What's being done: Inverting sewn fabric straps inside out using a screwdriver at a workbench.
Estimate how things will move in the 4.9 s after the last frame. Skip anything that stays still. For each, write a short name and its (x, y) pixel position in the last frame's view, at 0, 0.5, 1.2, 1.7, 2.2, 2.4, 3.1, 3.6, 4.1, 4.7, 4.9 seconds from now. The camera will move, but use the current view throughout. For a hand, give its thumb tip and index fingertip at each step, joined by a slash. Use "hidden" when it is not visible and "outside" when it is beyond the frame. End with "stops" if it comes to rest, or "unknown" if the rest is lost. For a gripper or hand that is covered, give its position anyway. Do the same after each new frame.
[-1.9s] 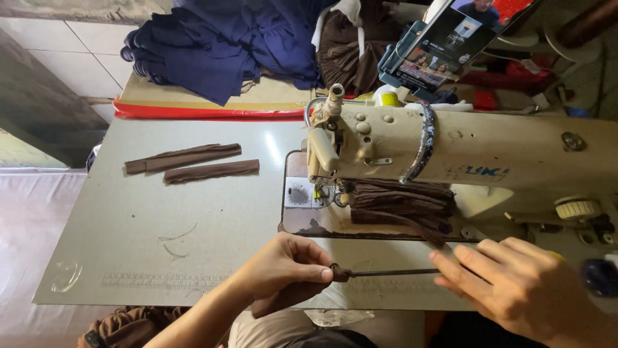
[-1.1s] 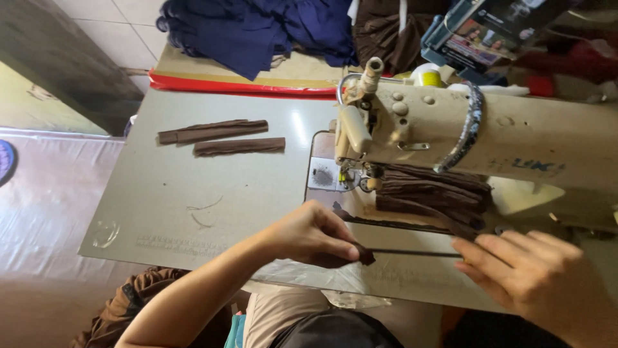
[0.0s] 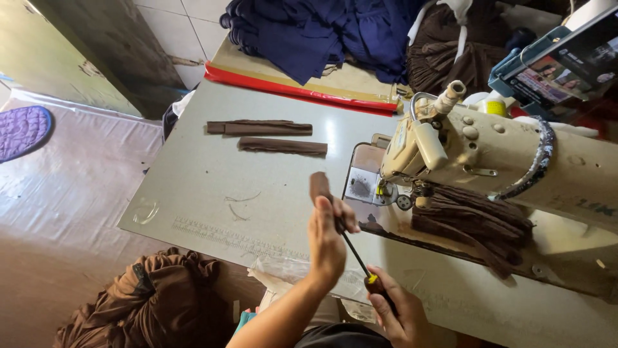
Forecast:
screwdriver with black and yellow handle: (366, 272) (361, 264) (368, 269) (380, 265) (369, 275) (377, 267) (472, 311) (544, 321) (577, 338) (452, 299) (466, 287)
brown fabric strap: (325, 196) (325, 191) (349, 208) (353, 207) (329, 202) (369, 234) (403, 326) (454, 331) hidden hidden hidden
brown fabric strap: (283, 147) (283, 147) (283, 147) (283, 147) (283, 147) (283, 147) (283, 147) (283, 147) (283, 147) (343, 266) (342, 259)
left hand: (320, 204)/(344, 216) (332, 206)/(343, 187) (335, 214)/(381, 203) (350, 229)/(363, 193) (339, 203)/(368, 220) (368, 229)/(390, 251) (396, 332)/(382, 334) (446, 333)/(463, 301) (338, 206)/(342, 208) (343, 240)/(349, 237) (346, 244)/(350, 244)
right hand: (373, 300)/(368, 270) (368, 286)/(353, 269) (379, 286)/(353, 272) (386, 286)/(367, 275) (379, 294)/(363, 279) (383, 288)/(371, 275) (408, 342)/(440, 329) (470, 346)/(510, 338) (524, 313)/(547, 317) (464, 319)/(469, 290) (483, 304)/(489, 275)

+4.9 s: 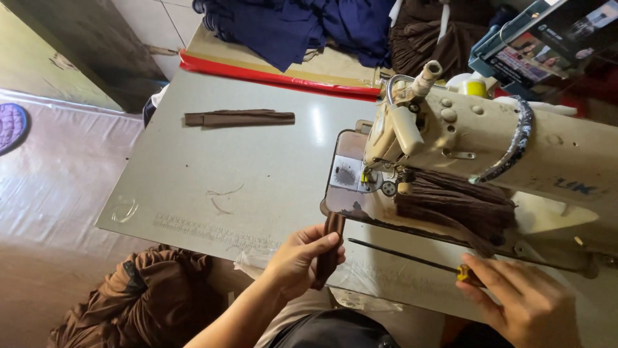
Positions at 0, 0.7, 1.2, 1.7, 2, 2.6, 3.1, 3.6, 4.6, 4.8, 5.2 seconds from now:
screwdriver with black and yellow handle: (451, 270) (458, 266) (463, 271) (471, 274) (477, 277) (491, 275) (502, 265) (462, 264) (437, 255) (409, 261) (363, 274)
brown fabric strap: (328, 251) (333, 256) (335, 261) (352, 257) (345, 265) (367, 254) (362, 252) (379, 258) (351, 199) (338, 194) (325, 203)
left hand: (332, 236)/(336, 235) (335, 238)/(340, 242) (345, 249)/(345, 251) (357, 255)/(375, 239) (360, 255)/(363, 257) (373, 250)/(376, 250) (376, 244)/(385, 241) (395, 260)/(401, 254) (345, 233)/(342, 239) (334, 201)/(360, 207) (328, 216)/(354, 230)
right hand: (468, 285)/(472, 256) (474, 278)/(476, 252) (482, 286)/(483, 257) (487, 287)/(488, 260) (495, 293)/(496, 266) (509, 289)/(509, 262) (521, 276)/(523, 255) (476, 271)/(481, 254) (441, 269)/(451, 246) (408, 278)/(413, 254) (371, 270)/(350, 280)

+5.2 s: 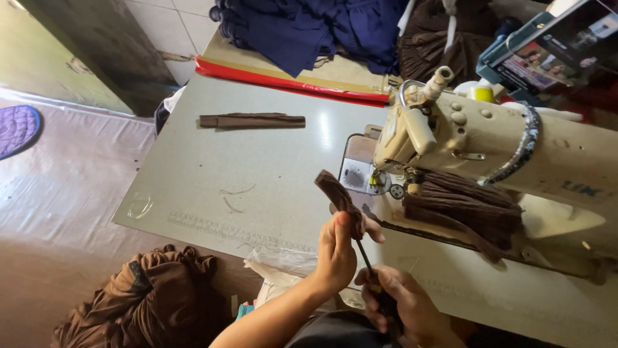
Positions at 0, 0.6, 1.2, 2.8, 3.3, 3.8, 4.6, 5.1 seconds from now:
screwdriver with black and yellow handle: (372, 275) (372, 261) (370, 270) (577, 306) (575, 267) (530, 278) (448, 286) (425, 264)
brown fabric strap: (340, 201) (348, 205) (352, 225) (489, 318) (457, 201) stops
brown fabric strap: (259, 121) (259, 121) (259, 121) (259, 121) (259, 121) (259, 121) (285, 153) (326, 233)
left hand: (344, 213)/(367, 229) (347, 221)/(372, 219) (346, 232)/(366, 237) (385, 292)/(369, 296) unknown
right hand: (380, 271)/(359, 280) (380, 271)/(362, 268) (379, 276)/(358, 278) (501, 335)/(534, 331) (523, 246)/(551, 248) (483, 253)/(499, 272) (419, 277)/(430, 277) (428, 273)/(433, 254)

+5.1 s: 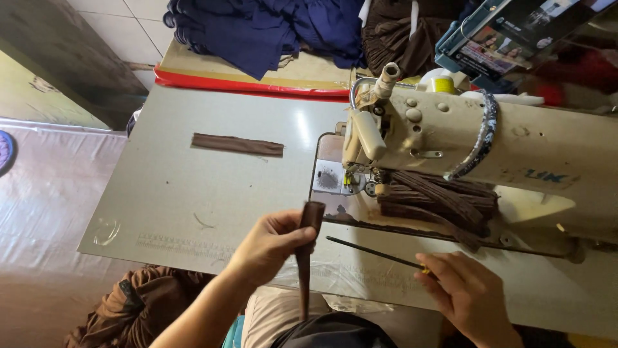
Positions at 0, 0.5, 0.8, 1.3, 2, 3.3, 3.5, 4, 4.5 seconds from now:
screwdriver with black and yellow handle: (413, 265) (437, 261) (443, 259) (447, 259) (465, 269) (448, 275) (439, 263) (358, 274) (339, 196)
brown fabric strap: (305, 249) (328, 249) (328, 246) (333, 249) (349, 273) (375, 266) (375, 210) (326, 213) (317, 133)
left hand: (311, 234)/(313, 232) (329, 227)/(332, 231) (329, 225)/(331, 231) (337, 234)/(338, 236) (357, 271)/(373, 256) (387, 271)/(389, 265) (388, 234)/(381, 222) (305, 209)/(333, 217) (335, 145)/(353, 129)
right hand: (418, 275)/(421, 254) (444, 268)/(450, 251) (449, 266)/(456, 248) (457, 264)/(461, 249) (475, 276)/(476, 257) (451, 285)/(454, 271) (442, 278)/(442, 262) (360, 287)/(350, 279) (332, 202)/(321, 203)

